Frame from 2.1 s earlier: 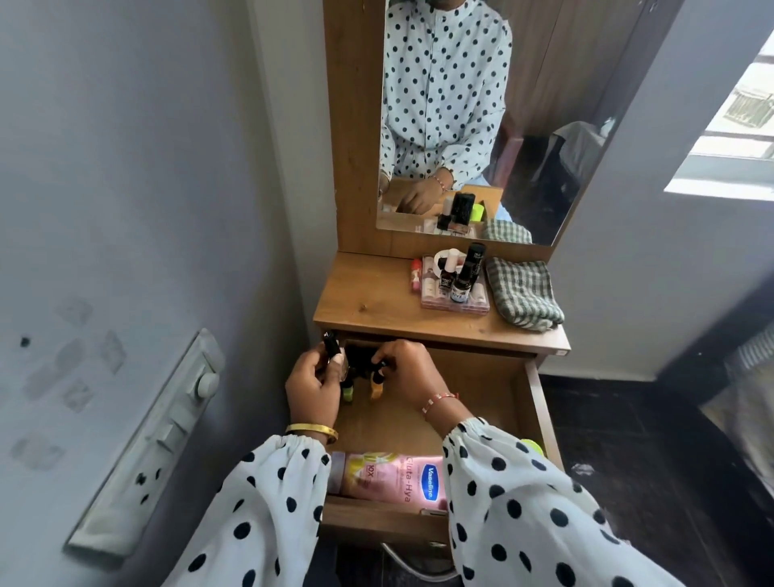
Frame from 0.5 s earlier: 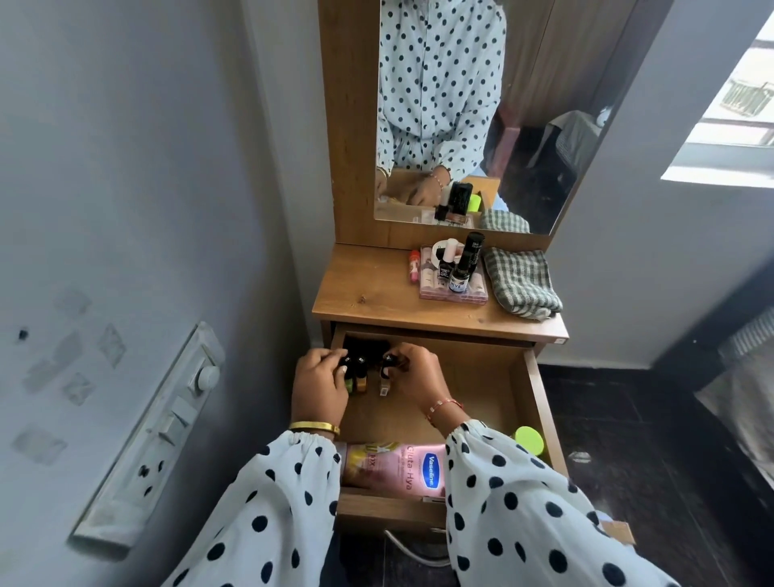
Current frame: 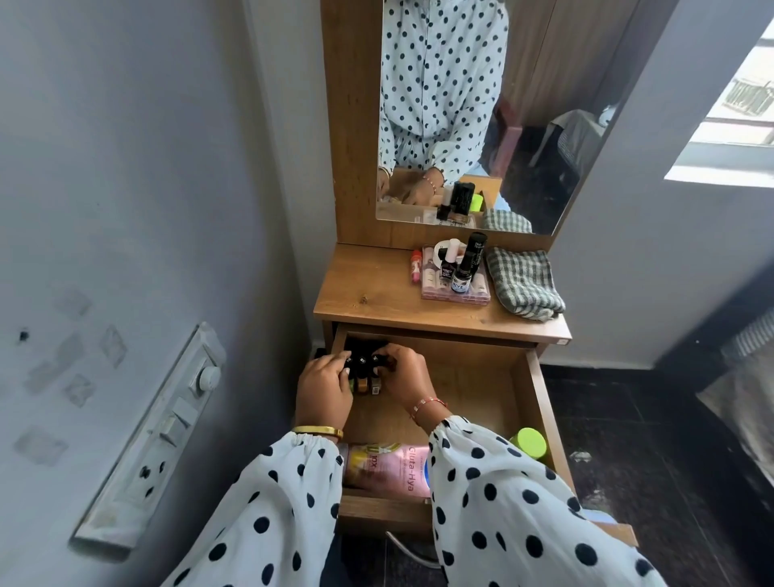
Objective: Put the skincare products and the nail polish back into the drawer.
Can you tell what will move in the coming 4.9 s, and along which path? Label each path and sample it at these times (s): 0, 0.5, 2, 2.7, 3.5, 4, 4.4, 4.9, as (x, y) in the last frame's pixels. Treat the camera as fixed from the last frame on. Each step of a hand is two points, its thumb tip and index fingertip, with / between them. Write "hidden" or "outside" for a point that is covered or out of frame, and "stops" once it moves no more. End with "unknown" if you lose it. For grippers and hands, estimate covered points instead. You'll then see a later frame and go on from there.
dark nail polish with white cap: (449, 264) (449, 264) (417, 274) (413, 342) (391, 370) stops
left hand: (343, 369)/(344, 349) (377, 352)/(382, 339) (417, 280)/(415, 257) (363, 332)/(366, 315) (340, 358)/(346, 340) (348, 355)/(355, 338) (393, 295)/(397, 281) (436, 283)/(438, 260)
right hand: (385, 370)/(377, 353) (420, 319)/(416, 310) (434, 258)/(421, 255) (423, 333)/(422, 323) (403, 367)/(386, 354) (397, 355)/(389, 340) (468, 264)/(464, 247) (463, 268)/(461, 259)

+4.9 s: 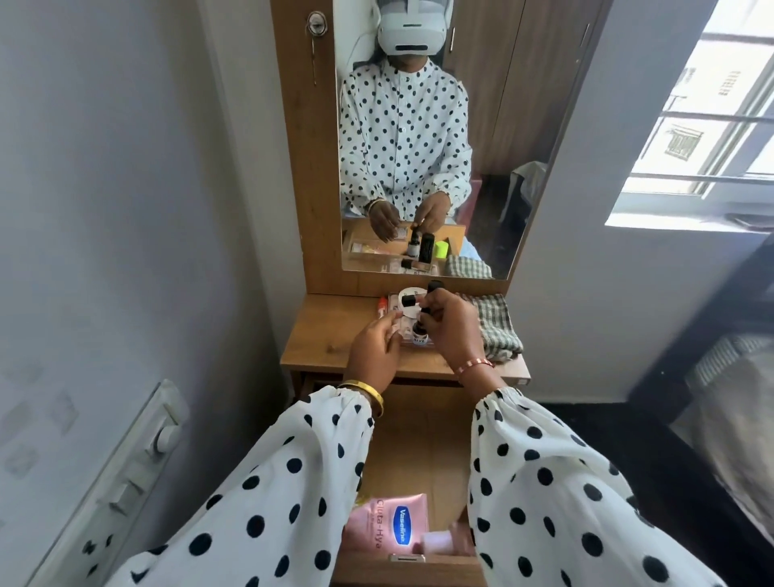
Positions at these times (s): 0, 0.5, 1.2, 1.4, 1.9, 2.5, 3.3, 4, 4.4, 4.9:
small black bottle with white label: (421, 324) (404, 332) (403, 357) (404, 386) (420, 427) (423, 431) (422, 433) (486, 465) (486, 467) (497, 469)
tall black bottle: (434, 290) (433, 305) (447, 317) (449, 359) (475, 409) stops
left hand: (398, 331)/(400, 308) (406, 333)/(397, 312) (403, 360)/(397, 342) (404, 388)/(396, 371) (418, 431)/(413, 413) (422, 433)/(417, 414) (423, 443)/(421, 417) (418, 441)/(426, 429) (421, 442)/(429, 437) (420, 445)/(431, 443)
right hand: (423, 315)/(421, 306) (438, 287)/(438, 277) (454, 311)/(459, 293) (456, 350)/(464, 333) (485, 409)/(477, 389) (497, 432)/(492, 418) (437, 422)/(429, 414) (495, 458)/(484, 451) (489, 455)/(486, 447) (470, 440)/(479, 437)

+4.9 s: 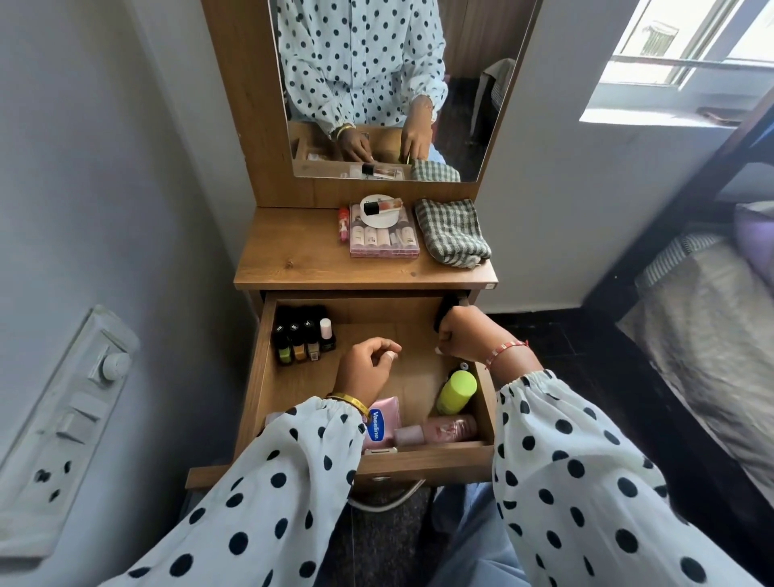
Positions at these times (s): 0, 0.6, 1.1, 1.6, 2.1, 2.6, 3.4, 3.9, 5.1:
nude lip gloss with black cap: (382, 207) (382, 207) (382, 207) (377, 216) (325, 236) (289, 256) (284, 260) (336, 305) (413, 327)
red and pink lip balm tube: (343, 224) (343, 224) (343, 224) (343, 224) (343, 224) (328, 213) (325, 252) (383, 271) (452, 323)
left hand: (387, 352)/(399, 350) (344, 259)/(352, 253) (347, 261)/(356, 253) (337, 251)/(344, 244) (320, 233)/(321, 230) (277, 245)/(276, 240) (276, 253)/(277, 245) (320, 290)/(329, 278) (409, 327)/(408, 313)
right hand: (437, 343)/(445, 340) (387, 251)/(384, 244) (385, 277)/(375, 255) (393, 224)/(378, 210) (329, 243)/(332, 235) (325, 237)/(321, 232) (348, 237)/(341, 234) (410, 256)/(405, 259) (458, 317)/(450, 315)

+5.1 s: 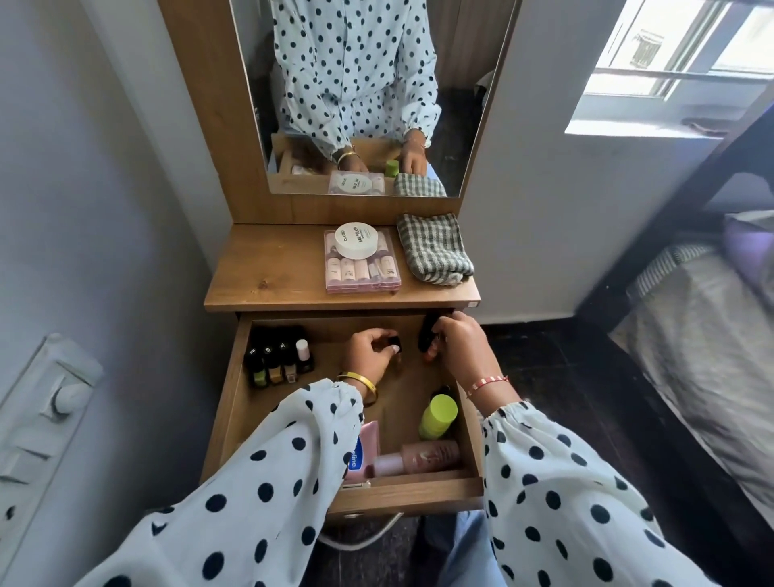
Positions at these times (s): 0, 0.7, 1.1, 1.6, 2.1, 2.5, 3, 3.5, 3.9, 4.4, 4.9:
nude lip gloss with black cap: (395, 349) (405, 348) (398, 338) (417, 351) stops
round white nail polish remover tub: (356, 240) (356, 240) (356, 240) (356, 240) (356, 240) (356, 240) (356, 239) (360, 262) (343, 289) (300, 363) (300, 396)
left hand: (392, 348)/(392, 334) (398, 346)/(397, 333) (390, 344)/(392, 338) (382, 367)/(389, 368) (374, 364)/(383, 365) (370, 341)/(380, 340) (317, 283)/(329, 284) (317, 292)/(325, 288) (317, 290)/(323, 291) (284, 346)/(297, 333) (261, 363)/(272, 354)
right hand: (442, 339)/(434, 336) (446, 335)/(437, 323) (417, 335)/(415, 327) (423, 337)/(419, 335) (436, 383)/(432, 365) (403, 327)/(409, 329) (356, 277)/(359, 238) (352, 280)/(368, 245) (342, 314)/(355, 275) (312, 350)/(310, 344) (311, 394)/(318, 391)

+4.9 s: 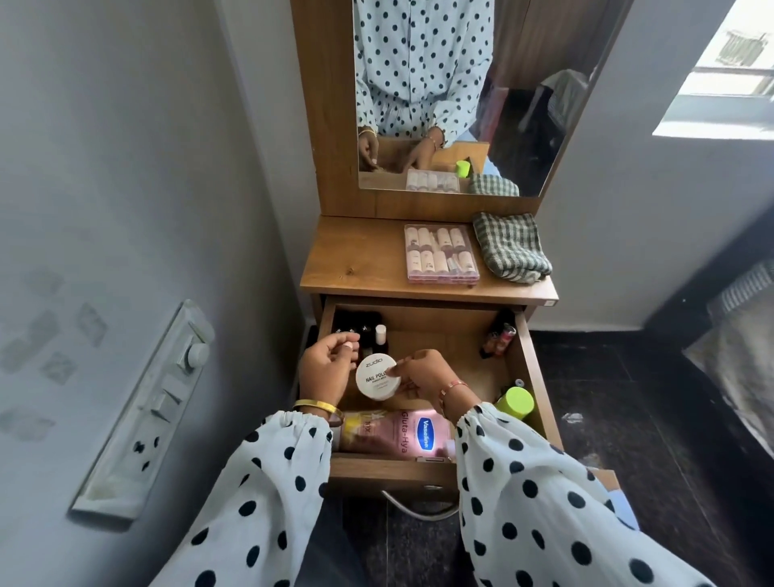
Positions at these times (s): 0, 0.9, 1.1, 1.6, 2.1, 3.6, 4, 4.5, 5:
round white nail polish remover tub: (377, 376) (349, 385) stops
clear box of pink press-on nails: (440, 254) (440, 254) (440, 254) (439, 255) (432, 291) (426, 363) stops
left hand: (345, 342)/(354, 336) (317, 338)/(326, 329) (322, 332)/(333, 323) (385, 300)/(398, 294) (408, 307)/(413, 308) (406, 380)/(401, 369) (394, 377)/(394, 362) (397, 376)/(400, 364) (396, 372)/(402, 359)
right hand: (386, 375)/(393, 373) (385, 370)/(378, 375) (403, 339)/(395, 339) (440, 316)/(439, 282) (436, 338)/(428, 323) (455, 375)/(462, 369) (459, 378)/(465, 369) (451, 377)/(456, 369) (453, 377)/(457, 366)

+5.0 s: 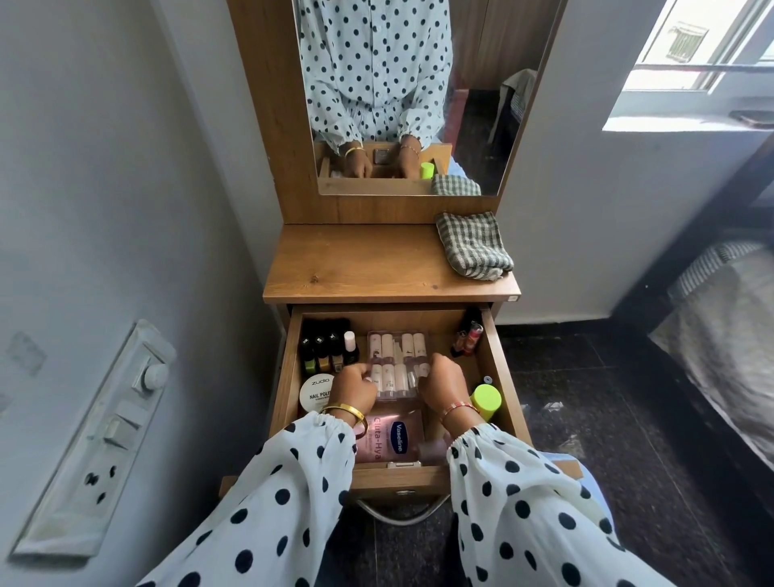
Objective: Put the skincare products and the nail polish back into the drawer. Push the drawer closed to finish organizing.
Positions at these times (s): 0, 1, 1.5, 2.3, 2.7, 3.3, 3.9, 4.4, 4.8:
clear box of pink press-on nails: (398, 366) (396, 366) (400, 327) stops
wooden drawer with metal handle: (395, 397) (395, 397) (395, 397) (398, 408) (397, 388) (395, 352) (396, 356) (398, 352) (394, 335)
left hand: (367, 377)/(373, 364) (360, 369)/(367, 352) (372, 393)/(385, 376) (387, 482)/(393, 450) (384, 448)/(390, 420) (383, 383)/(389, 363) (359, 368)/(366, 352) (356, 412)/(334, 406) (363, 382)/(352, 373)
right hand: (424, 378)/(428, 366) (401, 374)/(406, 340) (413, 386)/(412, 355) (421, 486)/(427, 468) (419, 453)/(424, 437) (413, 386)/(417, 370) (440, 380)/(436, 360) (434, 389)/(457, 383) (426, 370)/(461, 360)

